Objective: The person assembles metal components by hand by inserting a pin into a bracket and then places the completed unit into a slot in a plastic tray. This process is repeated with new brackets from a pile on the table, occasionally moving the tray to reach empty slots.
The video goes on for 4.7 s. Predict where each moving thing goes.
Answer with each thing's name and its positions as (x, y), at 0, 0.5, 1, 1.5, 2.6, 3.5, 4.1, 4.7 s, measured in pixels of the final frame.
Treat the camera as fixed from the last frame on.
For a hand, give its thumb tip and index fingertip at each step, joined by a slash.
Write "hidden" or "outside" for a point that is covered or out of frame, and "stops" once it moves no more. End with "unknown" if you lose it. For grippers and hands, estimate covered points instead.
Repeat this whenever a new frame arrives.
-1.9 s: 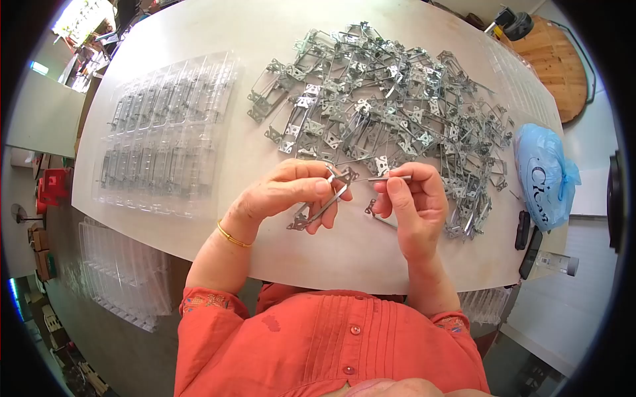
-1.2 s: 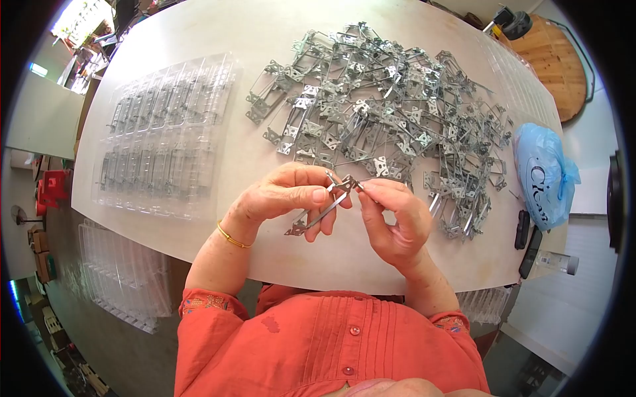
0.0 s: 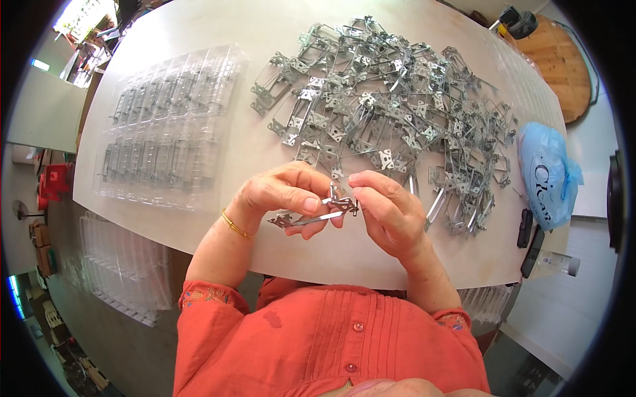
metal bracket with perforated ends: (313, 211) (316, 187) (329, 191) (348, 180) (330, 147) (190, 170) (200, 160) (200, 160)
thin metal pin: (357, 203) (365, 178) (362, 187) (368, 194) (335, 191) (297, 252) (284, 270) (295, 279)
left hand: (314, 206)/(339, 221) (317, 172)/(341, 188) (338, 198)/(349, 184) (342, 203)/(355, 181) (319, 150)/(319, 149) (174, 180)/(175, 178) (230, 191)/(228, 188) (300, 190)/(309, 179)
right hand: (364, 196)/(359, 191) (373, 190)/(376, 178) (361, 198)/(363, 190) (387, 192)/(388, 181) (350, 207)/(350, 206) (305, 249)/(302, 247) (303, 268)/(295, 265) (313, 278)/(310, 274)

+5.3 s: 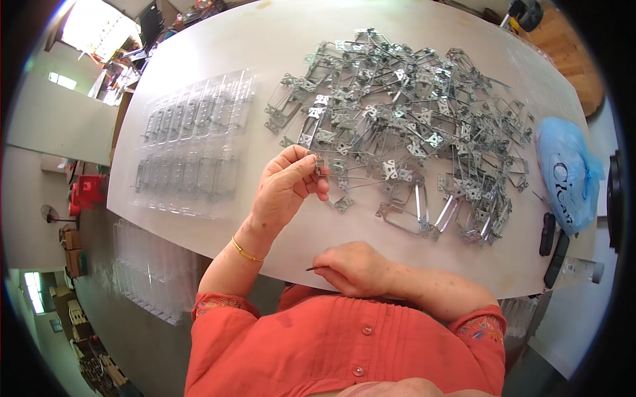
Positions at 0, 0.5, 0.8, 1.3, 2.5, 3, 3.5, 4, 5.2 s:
metal bracket with perforated ends: (320, 167) (360, 164) (357, 171) (356, 196) (351, 206) (348, 197) (357, 194) (358, 227) (341, 214)
thin metal pin: (314, 268) (390, 161) (380, 158) (363, 195) (372, 178) (371, 179) (366, 181) (375, 188) (379, 209)
left hand: (308, 156)/(312, 159) (317, 155)/(320, 158) (309, 161)/(315, 161) (329, 185)/(349, 192) (328, 185)/(346, 201) (329, 185)/(336, 193) (342, 207)/(343, 190) (345, 238)/(350, 218) (320, 193)/(328, 209)
right hand: (320, 276)/(322, 267) (388, 172)/(394, 164) (377, 168)/(383, 159) (362, 197)/(367, 189) (372, 186)/(376, 175) (378, 189)/(378, 180) (370, 190)/(374, 177) (375, 195)/(378, 200) (366, 208)/(371, 197)

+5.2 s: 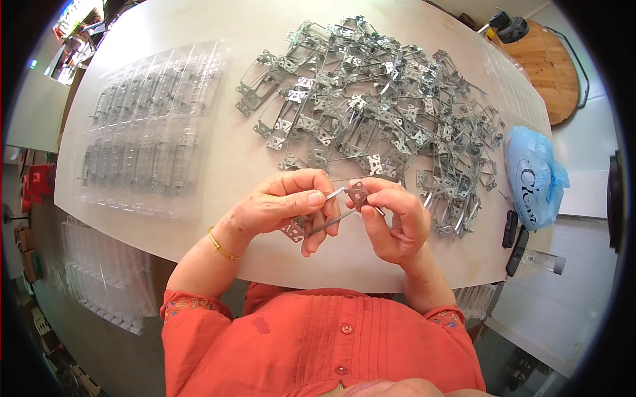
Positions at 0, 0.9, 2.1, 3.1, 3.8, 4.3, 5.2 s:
metal bracket with perforated ends: (326, 210) (325, 197) (330, 175) (334, 189) (339, 183) (345, 200) (333, 189)
thin metal pin: (378, 209) (366, 185) (373, 181) (375, 184) (372, 177) (373, 183) (386, 188)
left hand: (318, 191)/(324, 209) (317, 186)/(327, 184) (324, 205)/(322, 155) (315, 171)/(324, 197) (327, 186)/(334, 201) (334, 214)/(335, 217) (314, 176)/(320, 199)
right hand: (361, 207)/(372, 197) (372, 197)/(374, 187) (373, 192)/(374, 187) (371, 194)/(382, 186) (376, 187)/(382, 180) (377, 188)/(375, 193) (381, 191)/(391, 184)

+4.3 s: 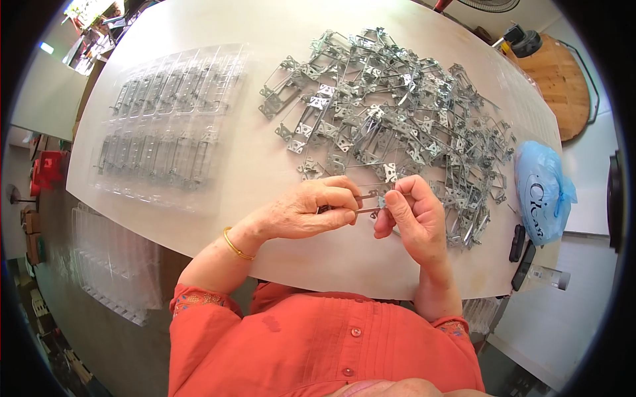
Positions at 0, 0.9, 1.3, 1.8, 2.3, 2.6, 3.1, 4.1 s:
metal bracket with perforated ends: (362, 203) (352, 191) (353, 191) (354, 198) (344, 208) (335, 218) (337, 213) (359, 200)
thin metal pin: (389, 189) (402, 193) (399, 197) (401, 207) (385, 218) (377, 222) (379, 215) (382, 202)
left hand: (350, 217)/(351, 220) (335, 178)/(338, 201) (336, 179)/(341, 201) (336, 183)/(337, 205) (332, 189)/(331, 214) (329, 195)/(323, 218) (323, 198)/(317, 221) (345, 215)/(345, 202)
right hand: (393, 193)/(390, 199) (396, 196)/(406, 190) (393, 198)/(403, 193) (388, 202)/(401, 194) (379, 215)/(386, 205) (378, 226)/(379, 222) (389, 213)/(381, 204) (386, 211)/(382, 206)

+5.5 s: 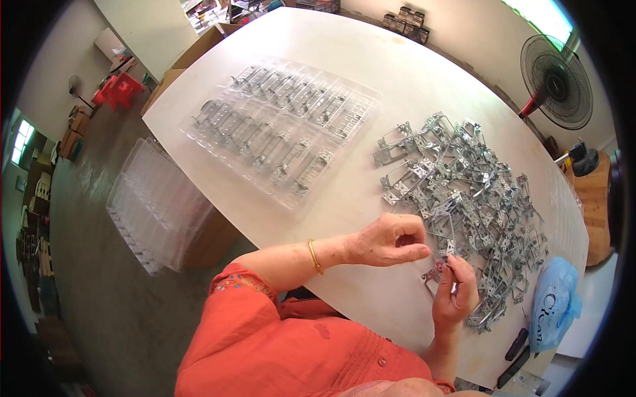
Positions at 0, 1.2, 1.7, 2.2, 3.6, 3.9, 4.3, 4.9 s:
metal bracket with perforated ends: (429, 244) (392, 177) (355, 113) (350, 115) (364, 124) stops
metal bracket with perforated ends: hidden hidden hidden hidden (405, 155) (403, 158) (423, 177) (435, 237)
thin metal pin: (445, 261) (397, 277) (381, 281) (381, 279) (382, 279) (382, 278) (392, 275) hidden
left hand: (424, 255)/(417, 245) (396, 190)/(386, 189) (343, 116)/(334, 116) (342, 116)/(336, 114) (401, 172)/(392, 165) (399, 169)/(389, 168) (429, 184)/(421, 182) (432, 229)/(435, 227)
right hand: (450, 266)/(455, 258) (403, 276)/(409, 270) (389, 284)/(393, 282) (388, 284)/(392, 280) (390, 285)/(394, 284) (389, 285)/(395, 286) (396, 284)/(401, 281) (461, 262)/(471, 237)

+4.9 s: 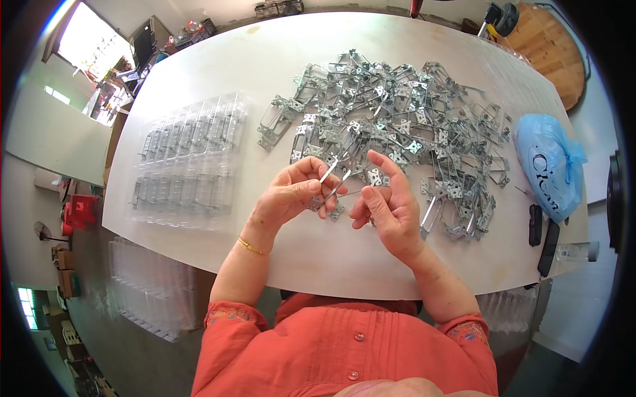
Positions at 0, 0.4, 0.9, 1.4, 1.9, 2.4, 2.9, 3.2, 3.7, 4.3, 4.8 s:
metal bracket with perforated ends: (329, 183) (332, 193) (339, 195) (339, 199) (341, 225) (329, 196) (330, 204) (328, 208) (323, 201) (337, 200) (327, 207)
thin metal pin: hidden hidden hidden hidden hidden (371, 189) (361, 197) (363, 208) (356, 198) stops
left hand: (316, 178)/(325, 174) (318, 192)/(333, 182) (321, 205)/(331, 189) (324, 211)/(332, 195) (329, 234)/(328, 230) (311, 186)/(323, 197) (313, 197)/(317, 212) (307, 198)/(314, 215) (300, 196)/(310, 204) (324, 208)/(324, 200) (317, 197)/(333, 194)
right hand: (369, 190)/(372, 158) (361, 194)/(358, 165) (360, 198)/(351, 176) (358, 196)/(351, 190) (378, 188)/(380, 191) (371, 193)/(378, 186) (363, 199)/(365, 192) (358, 209)/(362, 197) (356, 207)/(359, 197) (360, 201)/(365, 205) (356, 204)/(359, 200)

